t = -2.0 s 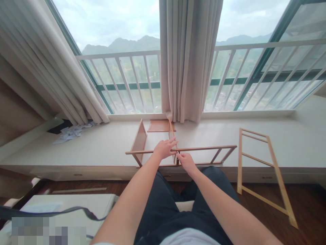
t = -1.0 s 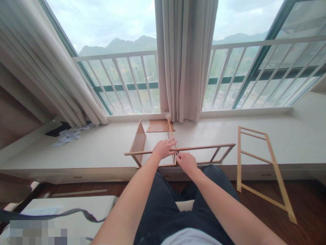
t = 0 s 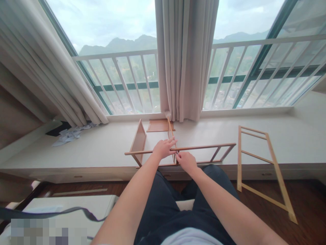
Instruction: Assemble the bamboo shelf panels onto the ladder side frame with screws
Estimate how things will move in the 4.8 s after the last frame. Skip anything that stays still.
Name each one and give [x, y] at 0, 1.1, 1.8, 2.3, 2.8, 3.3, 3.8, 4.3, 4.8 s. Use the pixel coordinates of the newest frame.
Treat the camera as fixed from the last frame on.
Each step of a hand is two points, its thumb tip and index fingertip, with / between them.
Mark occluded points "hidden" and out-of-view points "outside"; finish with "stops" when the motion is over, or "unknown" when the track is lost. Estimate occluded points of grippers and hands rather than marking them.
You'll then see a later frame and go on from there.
small metal screwdriver: [178, 154] [183, 160] [182, 163] [178, 163] [178, 155] stops
left hand: [175, 152]/[177, 141] [176, 151]/[175, 138] [182, 162]/[182, 162] [179, 160]/[179, 161] [175, 155]/[177, 157] [156, 174]/[156, 173] stops
right hand: [177, 154]/[179, 161] [182, 161]/[186, 170] [181, 163]/[185, 172] [179, 166]/[179, 167] [179, 159]/[178, 161] [178, 158]/[177, 160] stops

